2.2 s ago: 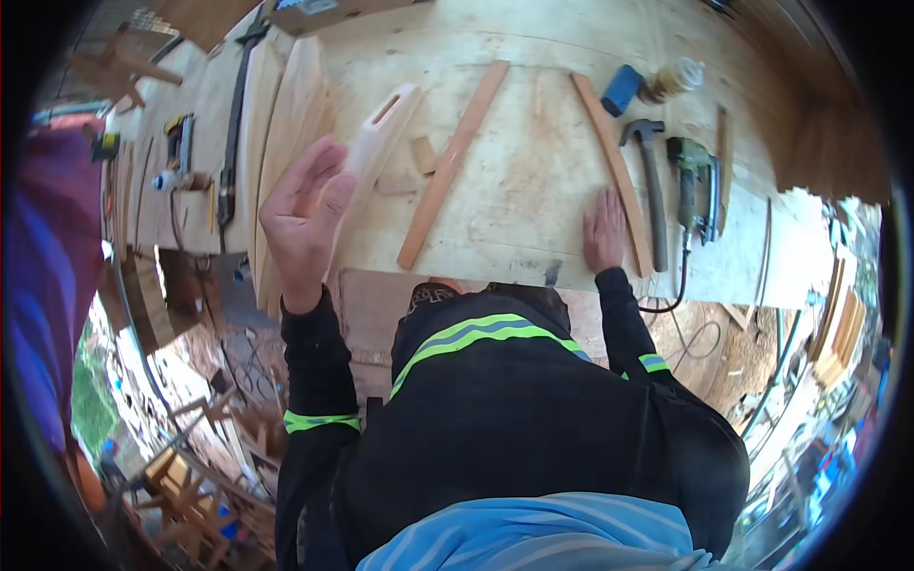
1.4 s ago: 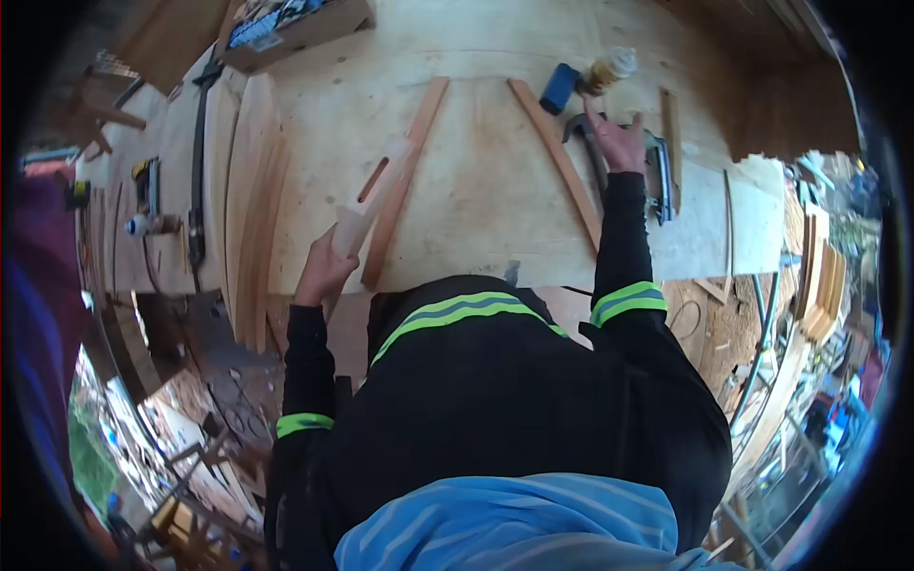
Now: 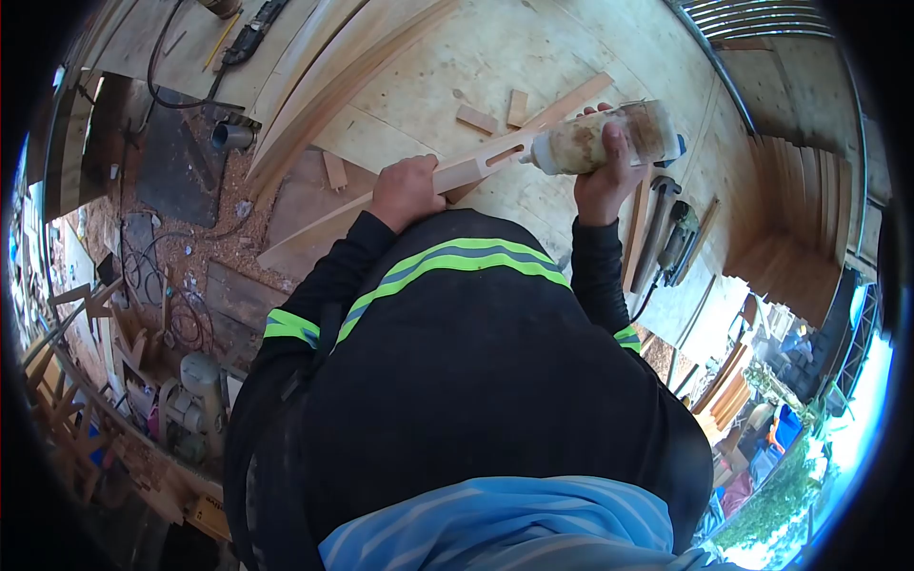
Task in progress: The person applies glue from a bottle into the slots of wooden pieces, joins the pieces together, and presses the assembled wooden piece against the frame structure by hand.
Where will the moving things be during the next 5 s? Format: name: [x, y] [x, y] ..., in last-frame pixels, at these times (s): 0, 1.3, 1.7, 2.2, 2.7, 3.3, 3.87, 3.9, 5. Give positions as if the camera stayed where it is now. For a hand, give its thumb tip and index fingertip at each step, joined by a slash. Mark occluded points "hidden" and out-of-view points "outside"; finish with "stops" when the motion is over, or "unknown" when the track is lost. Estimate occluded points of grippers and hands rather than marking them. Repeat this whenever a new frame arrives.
curved slotted wooden piece: [400, 196] [402, 191] [402, 193] [402, 189] [461, 179] [451, 177] stops
glue bottle: [600, 141] [577, 153] [566, 154] [581, 152] [559, 189] [612, 195] [613, 212] [615, 213] [641, 292]
blue sanding block: [677, 147] [677, 147] [677, 147] [677, 147] [677, 147] [677, 147] [678, 144] [683, 147] [699, 316]
left hand: [434, 194]/[435, 172] [438, 189]/[441, 161] [437, 189]/[440, 163] [441, 190]/[442, 159] [480, 213]/[493, 145] [617, 228]/[626, 190] [617, 233]/[620, 198] [617, 234]/[621, 200] [630, 316]/[649, 283]
right hand: [615, 128]/[624, 108] [603, 139]/[612, 128] [589, 136]/[599, 125] [613, 139]/[613, 128] [590, 177]/[564, 161] [642, 195]/[624, 206] [680, 142]/[690, 133] [688, 147]/[692, 131] [680, 340]/[699, 313]

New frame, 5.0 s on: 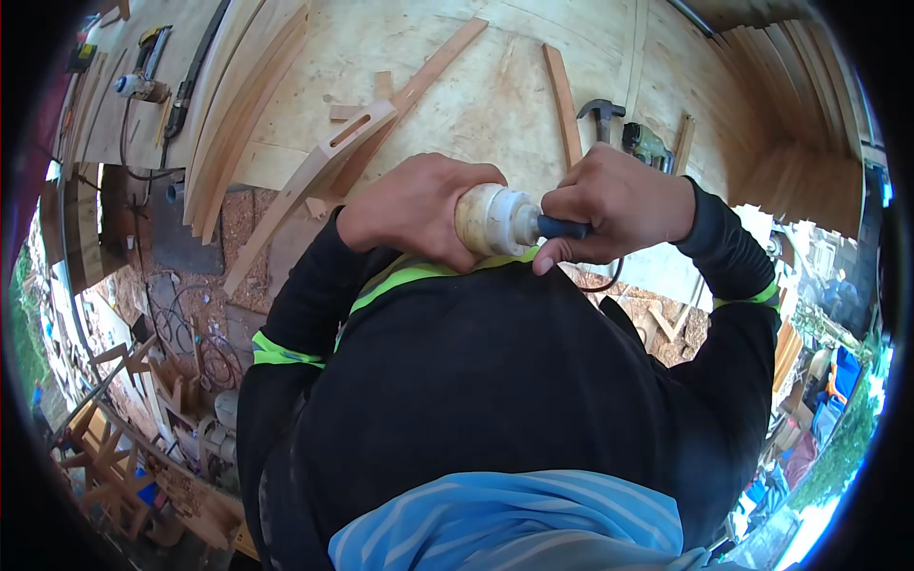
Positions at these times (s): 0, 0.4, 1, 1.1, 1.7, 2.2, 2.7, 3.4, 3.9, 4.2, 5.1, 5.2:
glue bottle: [486, 220] [451, 217] [424, 176] [423, 176] [429, 174] [442, 164] [469, 166] [474, 171] [440, 177] [431, 181] [488, 256] [482, 265]
blue sanding block: [566, 226] [550, 255] [535, 212] [535, 192] [505, 179] [518, 197] [561, 192] [557, 74] stops
left hand: [477, 255]/[497, 206] [446, 248]/[465, 200] [438, 210]/[432, 147] [440, 211]/[432, 145] [441, 204]/[438, 141] [444, 193]/[449, 132] [482, 201]/[488, 138] [483, 205]/[472, 133] [450, 212]/[435, 133] [442, 224]/[431, 147] [489, 286]/[509, 243] [486, 294]/[500, 249]
right hand: [546, 271]/[586, 225] [507, 236]/[519, 274] [478, 238]/[517, 179] [500, 258]/[532, 139] [476, 204]/[498, 152] [500, 177]/[518, 171] [569, 156]/[561, 159] [563, 159]/[560, 126] [527, 157]/[522, 137] [517, 162]/[517, 146] [599, 365]/[593, 359] [599, 336]/[592, 333]

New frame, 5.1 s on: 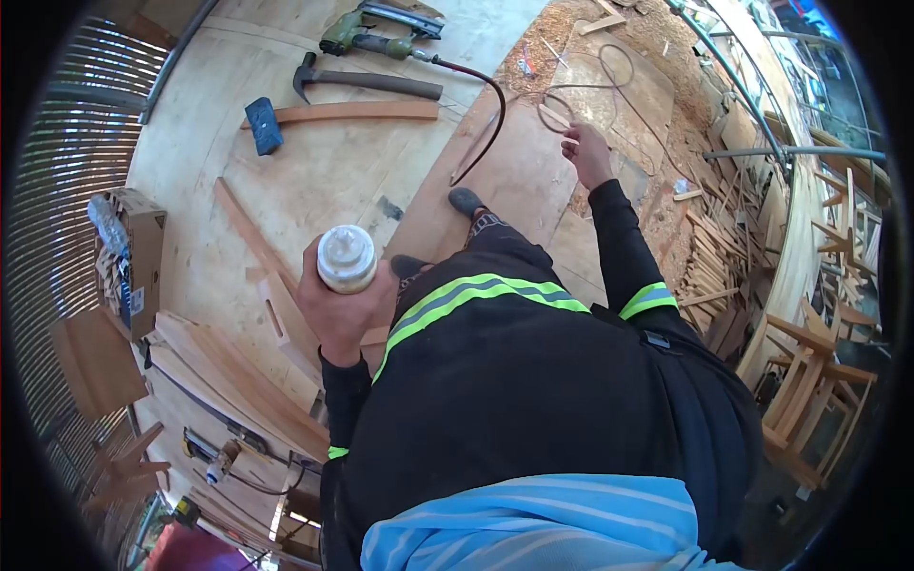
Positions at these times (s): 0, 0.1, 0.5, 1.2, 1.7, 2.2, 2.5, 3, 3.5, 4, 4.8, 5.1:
curved slotted wooden piece: [290, 325] [290, 325] [290, 325] [290, 325] [302, 431] [293, 357] stops
glue bottle: [347, 261] [357, 266] [411, 300] [345, 277] [253, 267] [216, 311] [209, 319] [210, 325] [210, 311] [217, 321] [220, 319] [220, 312]
left hand: [381, 263]/[339, 238] [392, 266]/[347, 245] [437, 285]/[388, 293] [377, 248]/[335, 265] [310, 335]/[244, 352] [293, 320]/[288, 323] stops
right hand: [577, 123]/[568, 128] [555, 110]/[550, 117] [504, 52]/[494, 52] [438, 144]/[426, 161] [234, 259]/[226, 251] [213, 320]/[197, 301] [209, 332]/[195, 311] [210, 337]/[196, 317] [210, 324]/[192, 299] [223, 339]/[205, 317] [224, 334]/[208, 312] [220, 326]/[208, 306]

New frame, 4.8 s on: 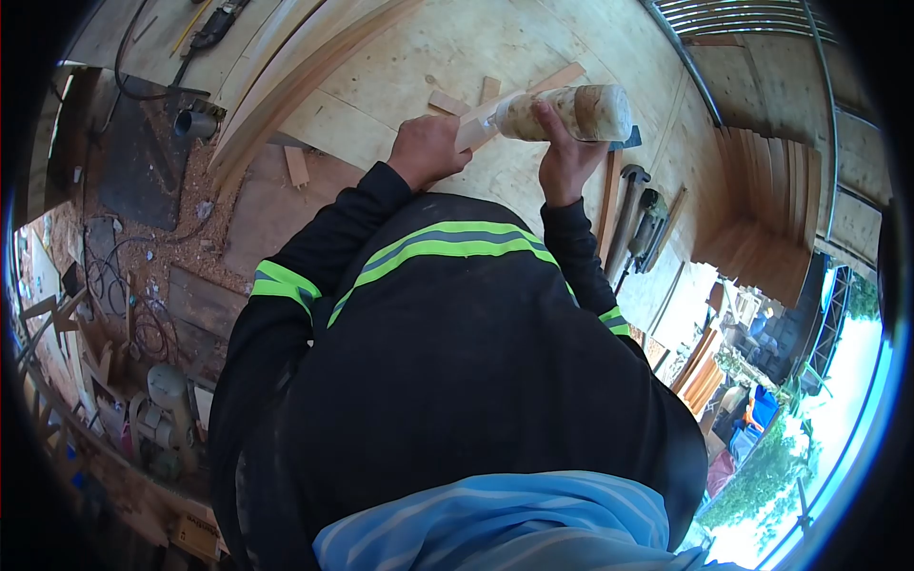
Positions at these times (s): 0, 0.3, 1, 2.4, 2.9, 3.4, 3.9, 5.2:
glue bottle: [564, 114] [566, 113] [570, 111] [585, 101] [588, 98] stops
right hand: [541, 106]/[571, 96] [549, 103]/[573, 95] [554, 99]/[579, 90] [570, 90]/[595, 83] [571, 85]/[597, 79] [568, 84]/[595, 78] [569, 82]/[601, 80] [566, 80]/[606, 78]

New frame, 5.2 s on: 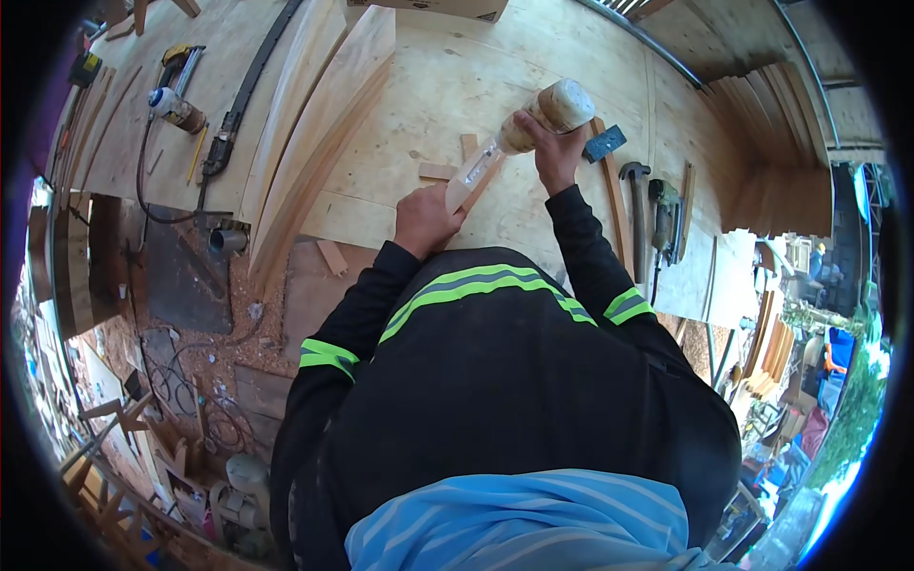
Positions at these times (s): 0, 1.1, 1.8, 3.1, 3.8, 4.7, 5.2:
curved slotted wooden piece: [433, 214] [432, 217] [407, 133] [393, 213] stops
glue bottle: [544, 118] [564, 116] [621, 257] [641, 222] [644, 228] [629, 288] [683, 260]
blue sanding block: [604, 144] [604, 144] [604, 144] [577, 101] [477, 74] stops
curved slotted wooden piece: [311, 124] [311, 124] [311, 124] [311, 124] [327, 96] [304, 104] [437, 269]
left hand: [459, 208]/[448, 198] [454, 213]/[440, 200] [404, 138]/[384, 122] [577, 118]/[567, 77] [365, 109]/[325, 72] [337, 103]/[304, 56] [479, 299]/[474, 243]
right hand: [517, 116]/[554, 98] [560, 100]/[579, 91] [648, 258]/[637, 248] [660, 214]/[644, 206] [662, 220]/[648, 212] [654, 288]/[641, 274] [711, 259]/[695, 238]

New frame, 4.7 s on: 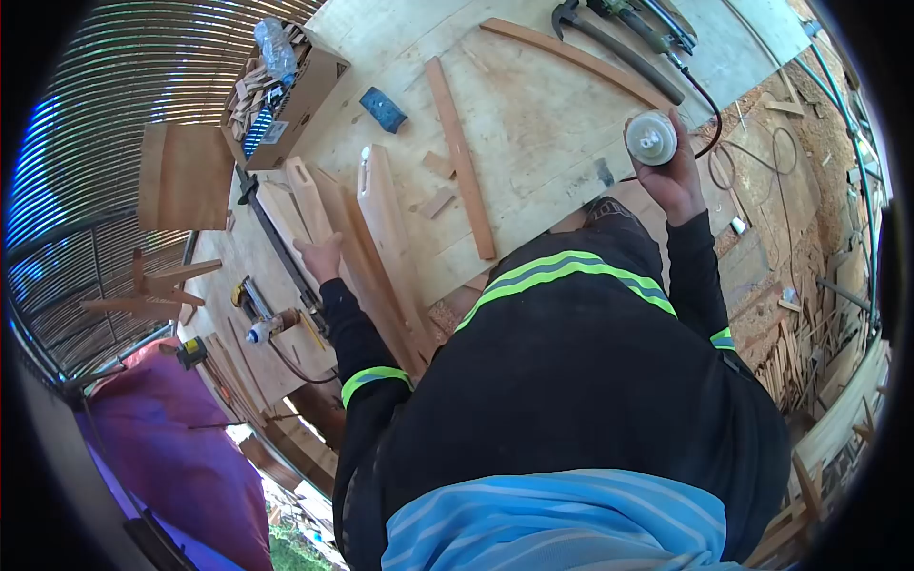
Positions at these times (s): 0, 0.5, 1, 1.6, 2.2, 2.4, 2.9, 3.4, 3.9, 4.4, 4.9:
glue bottle: [651, 138] [665, 61] [560, 58] [547, 75] [531, 90] [530, 94] [529, 101] [529, 97] [531, 91] [532, 86] [531, 81]
curved slotted wooden piece: [328, 250] [499, 269] [554, 241] stops
left hand: [337, 238]/[290, 240] [521, 284]/[489, 241] [565, 232]/[539, 205] [565, 221]/[536, 208] stops
right hand: [673, 115]/[650, 113] [684, 30]/[652, 25] [552, 72]/[536, 35] [536, 96]/[524, 65] [518, 109]/[516, 85] [518, 116]/[515, 90] [518, 125]/[511, 94] [518, 120]/[511, 88] [519, 111]/[513, 84] [519, 104]/[514, 76] [518, 99]/[511, 70]

